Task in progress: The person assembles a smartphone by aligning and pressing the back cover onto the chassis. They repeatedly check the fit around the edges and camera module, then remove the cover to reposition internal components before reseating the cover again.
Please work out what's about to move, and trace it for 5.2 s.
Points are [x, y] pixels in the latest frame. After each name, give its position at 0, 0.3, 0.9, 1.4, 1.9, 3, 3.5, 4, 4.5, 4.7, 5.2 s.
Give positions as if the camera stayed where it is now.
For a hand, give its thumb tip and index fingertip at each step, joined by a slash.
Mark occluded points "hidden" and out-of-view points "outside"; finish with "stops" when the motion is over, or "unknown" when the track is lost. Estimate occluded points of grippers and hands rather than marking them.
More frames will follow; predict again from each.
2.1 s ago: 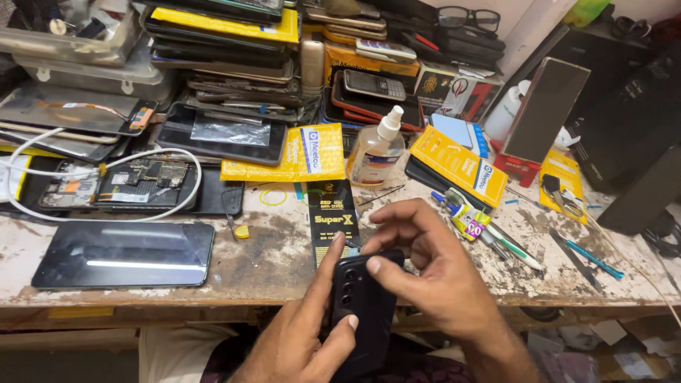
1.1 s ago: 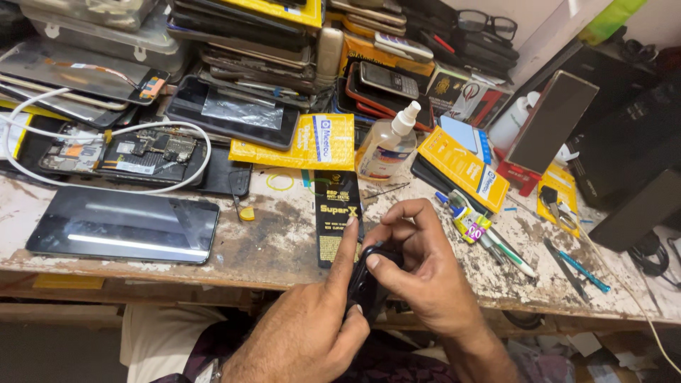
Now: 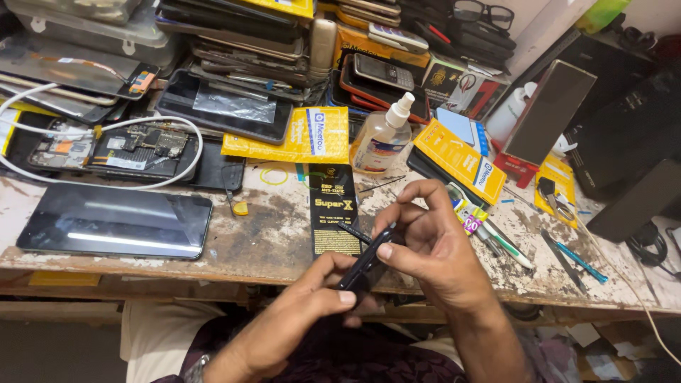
black Samsung smartphone with back cover: [346, 289] [398, 302] [469, 327] [434, 312] [453, 312] [433, 323] [548, 338] outside outside outside outside
left hand: [351, 295]/[367, 270] [412, 309]/[425, 264] [483, 335]/[464, 272] [460, 340]/[412, 248] [481, 346]/[419, 243] [463, 362]/[405, 257] [572, 354]/[546, 290] outside outside outside outside/[656, 273]
right hand: [384, 251]/[401, 201] [449, 258]/[470, 217] [503, 312]/[525, 290] [477, 304]/[498, 291] [500, 323]/[513, 307] [662, 273]/[649, 275] [618, 248]/[622, 242] outside outside outside outside

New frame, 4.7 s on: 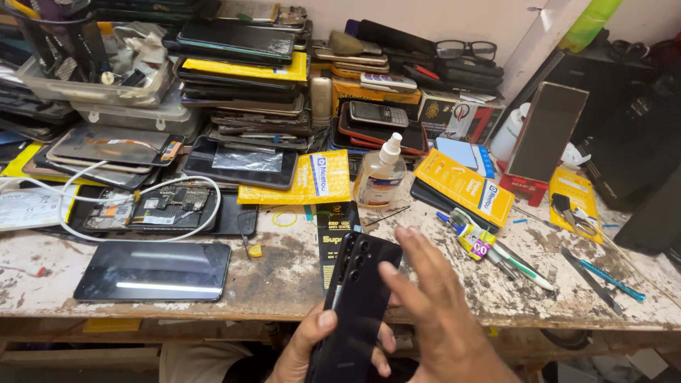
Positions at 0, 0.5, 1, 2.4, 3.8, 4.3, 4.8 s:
black Samsung smartphone with back cover: [353, 311] [334, 316] [351, 314] [393, 314] [352, 299] [365, 291] [389, 290]
left hand: [328, 310]/[380, 290] [306, 320]/[361, 285] [319, 299]/[356, 288] [383, 302]/[388, 279] [336, 281]/[349, 265] [362, 283]/[358, 266] [388, 289]/[378, 266]
right hand: [365, 374]/[388, 267] [336, 354]/[337, 274] [338, 361]/[336, 274] [411, 266]/[401, 242] [385, 330]/[387, 292] [402, 337]/[403, 300] [430, 334]/[436, 300]

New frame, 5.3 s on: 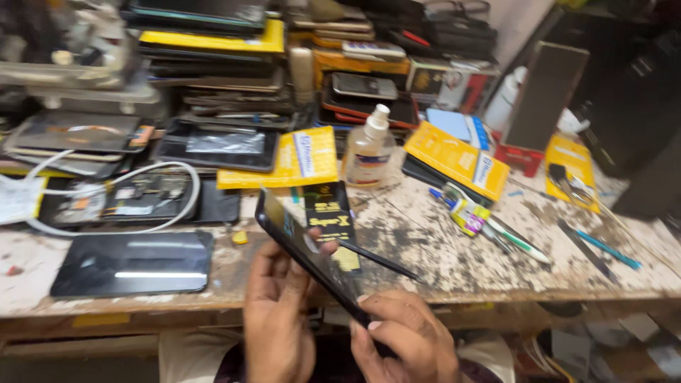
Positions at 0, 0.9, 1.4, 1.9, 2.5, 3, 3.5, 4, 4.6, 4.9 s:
black Samsung smartphone with back cover: [314, 262] [269, 297] [319, 323] [290, 326] [245, 372] outside outside outside outside outside
left hand: [290, 257]/[291, 229] [264, 302]/[257, 264] [330, 329]/[327, 295] [301, 335]/[297, 298] [220, 333]/[275, 292] [221, 319]/[280, 310] [182, 351]/[265, 326] [194, 318]/[259, 308] [204, 328]/[268, 328] [191, 343]/[267, 332]
right hand: [351, 320]/[381, 325] [325, 325]/[351, 288] [365, 299]/[363, 263] [332, 299]/[332, 276] [270, 365]/[261, 329] [250, 328]/[235, 301] [226, 335]/[219, 299] [222, 320]/[223, 279] [235, 344]/[231, 291] [224, 336]/[210, 311]

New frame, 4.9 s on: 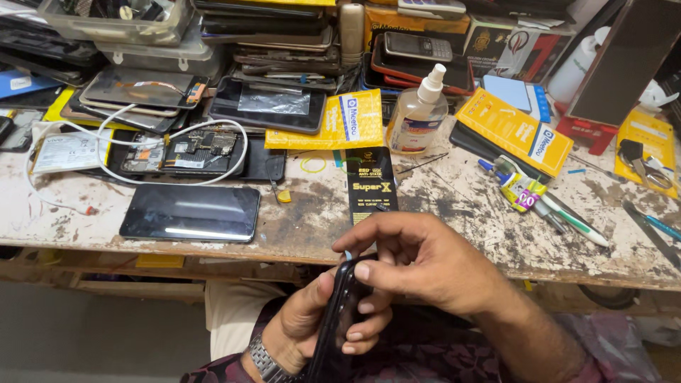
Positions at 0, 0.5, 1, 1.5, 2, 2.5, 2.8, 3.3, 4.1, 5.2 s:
black Samsung smartphone with back cover: [336, 324] [326, 327] [366, 301] [371, 297] [361, 299] [358, 302] [353, 303] [339, 301] [372, 322] [449, 317]
left hand: [322, 277]/[378, 276] [318, 277]/[367, 289] [356, 269]/[372, 233] [397, 304]/[366, 236] [391, 305]/[355, 233] [389, 311]/[349, 233] [382, 317]/[345, 234] [369, 305]/[338, 238] [371, 303]/[394, 253] [437, 303]/[445, 248]
right hand: [360, 271]/[340, 252] [354, 279]/[338, 265] [379, 276]/[377, 236] [400, 273]/[392, 238] [399, 271]/[402, 234] [397, 272]/[400, 235] [392, 276]/[394, 235] [374, 272]/[364, 233] [401, 279]/[392, 246] [487, 271]/[492, 256]

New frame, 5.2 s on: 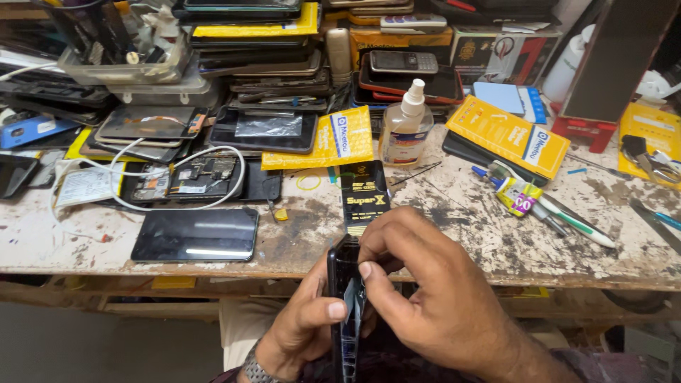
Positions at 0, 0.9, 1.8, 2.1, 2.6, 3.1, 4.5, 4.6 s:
black Samsung smartphone with back cover: [346, 317] [348, 316] [312, 309] [311, 310] [295, 304] [274, 300] [273, 303] [280, 297]
left hand: [338, 305]/[370, 254] [317, 282]/[377, 273] [291, 287]/[359, 248] [289, 294]/[339, 269] [277, 292]/[331, 271] [247, 278]/[312, 251] [220, 271]/[306, 239] [235, 262]/[307, 246]
right hand: [367, 274]/[369, 260] [380, 262]/[376, 243] [315, 266]/[307, 233] [315, 253]/[305, 229] [297, 247]/[279, 231] [279, 254]/[282, 194] [290, 330]/[256, 256] [292, 321]/[265, 248]

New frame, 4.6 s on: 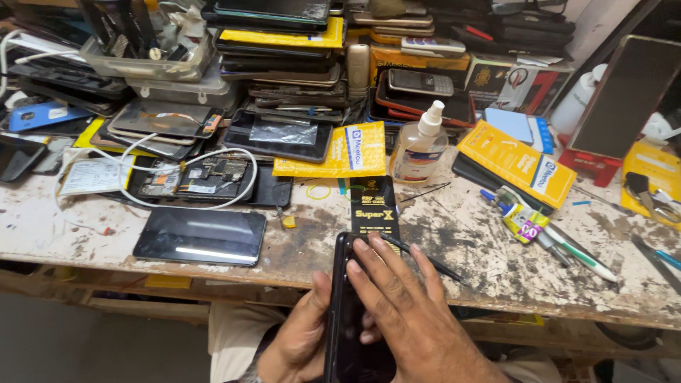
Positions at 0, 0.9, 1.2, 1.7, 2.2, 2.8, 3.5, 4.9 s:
black Samsung smartphone with back cover: [355, 314] [340, 321] [347, 331] [348, 327] [324, 345] [320, 348] [276, 377] [350, 330]
left hand: [315, 277]/[371, 265] [330, 308]/[371, 250] [336, 313]/[383, 271] [338, 326]/[386, 281] [321, 332]/[369, 303] [320, 325]/[364, 311] [291, 333]/[324, 337] [359, 325]/[364, 279]
right hand: [364, 339]/[352, 266] [349, 369]/[351, 293] [375, 313]/[368, 294] [368, 299]/[361, 269] [355, 314]/[344, 300] [351, 307]/[344, 295] [306, 334]/[309, 310] [363, 351]/[369, 286]

